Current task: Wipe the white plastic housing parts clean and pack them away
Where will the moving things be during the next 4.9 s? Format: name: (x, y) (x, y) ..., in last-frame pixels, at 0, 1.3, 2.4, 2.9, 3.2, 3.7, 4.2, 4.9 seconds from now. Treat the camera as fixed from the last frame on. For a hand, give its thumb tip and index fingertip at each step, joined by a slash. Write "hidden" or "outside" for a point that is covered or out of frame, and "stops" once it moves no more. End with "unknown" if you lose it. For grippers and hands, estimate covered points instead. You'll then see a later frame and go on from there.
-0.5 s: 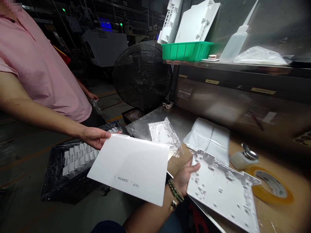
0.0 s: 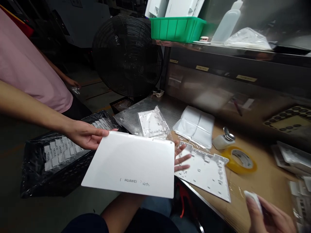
white Huawei housing with pen marks: (131, 164) (190, 174) hidden hidden hidden hidden hidden hidden
white plastic housing: (203, 170) (203, 170) (203, 170) (203, 170) (203, 170) (221, 175) (255, 191) (292, 210)
small white wiping cloth: hidden outside hidden hidden hidden hidden (273, 209) outside
left hand: (166, 144)/(179, 143) (264, 197)/(277, 232) unknown

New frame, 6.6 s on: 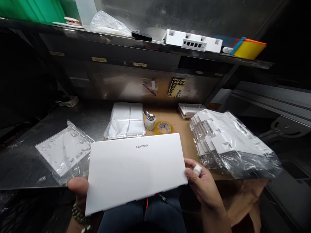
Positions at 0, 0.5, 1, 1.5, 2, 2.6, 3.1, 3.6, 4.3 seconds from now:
white plastic housing: (136, 172) (147, 186) (150, 181) (145, 189) (143, 183) (125, 176) (47, 174) outside (67, 222)
small white wiping cloth: (197, 170) (206, 199) (177, 157) (143, 155) (164, 147) (178, 140) (163, 129) stops
red air blow gun: (152, 199) (152, 199) (152, 199) (152, 199) (152, 199) (152, 199) (152, 199) (136, 197) (132, 212)
left hand: (72, 177)/(100, 159) (110, 152)/(131, 159) (142, 176)/(135, 153) (143, 175)/(135, 153) (129, 178)/(119, 155) (88, 182)/(93, 162) (31, 196)/(46, 180) outside (57, 227)/(60, 224)
right hand: (185, 168)/(178, 161) (199, 194)/(187, 183) (177, 160)/(176, 152) (149, 154)/(144, 150) (169, 148)/(167, 143) (178, 139)/(176, 137) (150, 159)/(153, 161) (129, 199)/(133, 202) outside/(132, 229)

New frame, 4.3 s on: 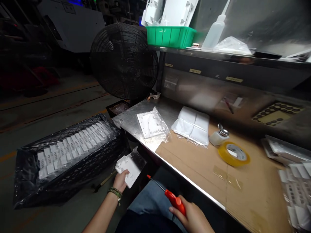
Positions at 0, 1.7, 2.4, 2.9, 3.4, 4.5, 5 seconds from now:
white plastic housing: (131, 167) (185, 181) (264, 195) (212, 168) (204, 158) (269, 212) outside
red air blow gun: (174, 201) hidden (191, 196) stops
clear plastic bag: hidden hidden (197, 124) (199, 123) (195, 125) (256, 164) outside
left hand: (128, 165)/(128, 165) (171, 159)/(170, 160) (201, 135)/(197, 129) (209, 138)/(203, 135) (205, 134)/(200, 133) (226, 175)/(281, 171) unknown
right hand: (168, 212)/(173, 214) (239, 211)/(207, 188) outside/(296, 217) (259, 181)/(236, 173) (241, 165)/(222, 160) outside unknown

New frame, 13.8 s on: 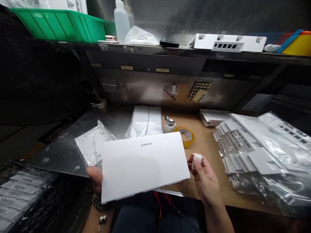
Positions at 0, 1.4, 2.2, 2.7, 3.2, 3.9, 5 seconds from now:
white plastic housing: (144, 166) (158, 162) (155, 156) (152, 156) (150, 155) (138, 158) (146, 177)
small white wiping cloth: (197, 160) (202, 156) (182, 162) (135, 194) (140, 189) (187, 162) (184, 143)
left hand: (90, 169)/(117, 152) (140, 168)/(147, 168) (137, 144)/(149, 140) (136, 143)/(146, 136) (135, 145)/(145, 136) (115, 153)/(122, 137) (120, 171)/(121, 148)
right hand: (195, 159)/(190, 156) (203, 154)/(197, 153) (180, 167)/(178, 155) (143, 193)/(136, 192) (145, 190)/(138, 188) (190, 163)/(188, 161) (187, 144)/(184, 141)

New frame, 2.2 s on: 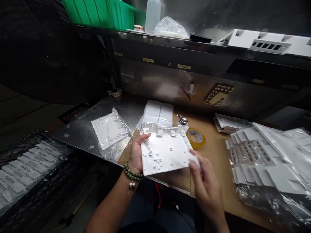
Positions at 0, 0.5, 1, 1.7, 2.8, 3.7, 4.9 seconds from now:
white plastic housing: (166, 150) (164, 149) (162, 148) (148, 149) (154, 168) (176, 169) (92, 156)
small white wiping cloth: (194, 160) (147, 179) (152, 176) (198, 162) (200, 143) (181, 147) hidden
left hand: (151, 135)/(162, 134) (150, 134)/(160, 130) (150, 136)/(159, 129) (129, 139)/(136, 126) (131, 157)/(133, 137) (177, 151)/(175, 141) (55, 165)/(74, 150)
right hand: (191, 165)/(190, 153) (155, 181)/(149, 178) (156, 178)/(151, 175) (202, 163)/(200, 161) (203, 144)/(200, 140) (184, 151)/(181, 147) (155, 197)/(155, 195)

